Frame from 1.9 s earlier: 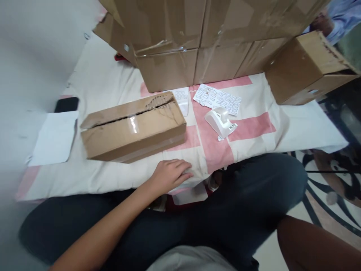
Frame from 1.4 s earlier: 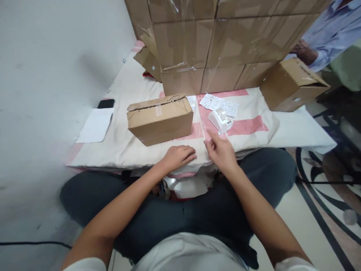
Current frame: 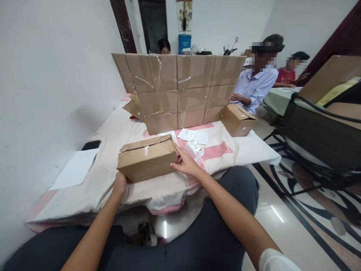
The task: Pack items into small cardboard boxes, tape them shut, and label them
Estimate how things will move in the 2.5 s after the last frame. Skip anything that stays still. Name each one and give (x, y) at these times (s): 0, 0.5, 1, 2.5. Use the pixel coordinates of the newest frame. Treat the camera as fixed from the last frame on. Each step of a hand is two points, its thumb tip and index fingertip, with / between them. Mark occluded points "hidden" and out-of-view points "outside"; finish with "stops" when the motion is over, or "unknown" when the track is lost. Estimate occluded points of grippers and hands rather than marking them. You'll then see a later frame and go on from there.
left hand: (126, 167)/(129, 170) (131, 166)/(135, 165) (129, 166)/(134, 164) (133, 169)/(135, 168)
right hand: (171, 165)/(174, 143) (196, 142)/(192, 139) (180, 155)/(179, 136) (197, 141)/(198, 140)

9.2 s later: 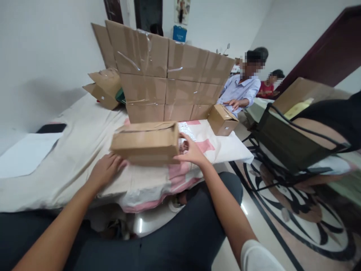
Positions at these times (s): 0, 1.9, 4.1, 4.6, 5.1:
taped cardboard box: (147, 143) (227, 122) (223, 124) stops
cardboard box with open torn flaps: (105, 88) (105, 88) (99, 90) (116, 116) (150, 126)
red snack packet: hidden (68, 93) (63, 81) (108, 111) (152, 141)
left hand: (119, 159)/(122, 159) (127, 161)/(127, 160) (56, 65)/(64, 67) unknown
right hand: (174, 159)/(180, 136) (191, 121)/(198, 120) (109, 97)/(103, 99) (126, 123)/(130, 138) unknown

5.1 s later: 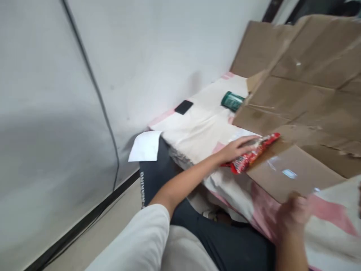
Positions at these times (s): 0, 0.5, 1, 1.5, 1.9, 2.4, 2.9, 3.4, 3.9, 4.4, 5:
cardboard box with open torn flaps: (276, 139) (284, 162) (281, 160) (279, 160) (291, 168) (260, 173) (244, 172) (247, 173) (239, 166) (240, 169) (231, 166)
red snack packet: (253, 154) (232, 157) (232, 157) (232, 157) (231, 158) (205, 129) (271, 123) (245, 156) (259, 165) (264, 176) hidden
white paper sheet: (145, 146) (142, 147) (209, 130) (223, 130) stops
left hand: (252, 146)/(258, 138) (162, 153)/(158, 138) (187, 127)/(188, 121) (229, 142)/(221, 126) (233, 166)/(224, 143) (207, 140)/(190, 122) (243, 145)/(262, 99) (233, 157)/(256, 136) (236, 159)/(270, 163) (245, 176)/(255, 179) (249, 175)/(256, 166)

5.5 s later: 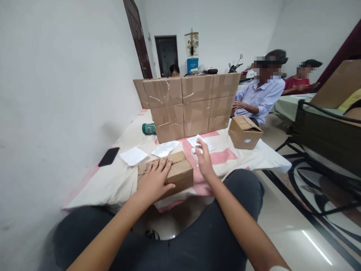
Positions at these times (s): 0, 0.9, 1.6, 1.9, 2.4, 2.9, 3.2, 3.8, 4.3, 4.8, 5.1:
cardboard box with open torn flaps: (166, 175) (164, 161) stops
left hand: (172, 181)/(170, 159) (169, 165)/(170, 155) (206, 161)/(196, 145) (206, 162)/(196, 145) (206, 160)/(197, 146) (205, 161)/(198, 148) (205, 161)/(198, 148) (205, 160)/(195, 146) stops
right hand: (196, 147)/(197, 139) (203, 137)/(201, 138) (207, 135)/(204, 140) (217, 135)/(212, 140) (202, 147)/(203, 154) (201, 150)/(201, 155) (201, 151)/(202, 154) (200, 152)/(203, 157) (209, 158)/(211, 160) (208, 160)/(211, 163) (207, 161)/(211, 164)

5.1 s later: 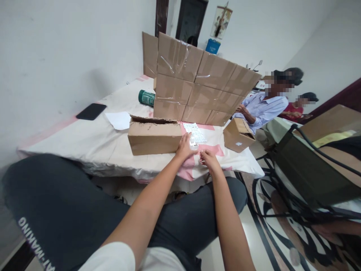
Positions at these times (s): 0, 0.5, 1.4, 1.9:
right hand: (199, 150)/(201, 154) (199, 153)/(202, 157) (205, 161)/(205, 163) (204, 160)/(206, 165)

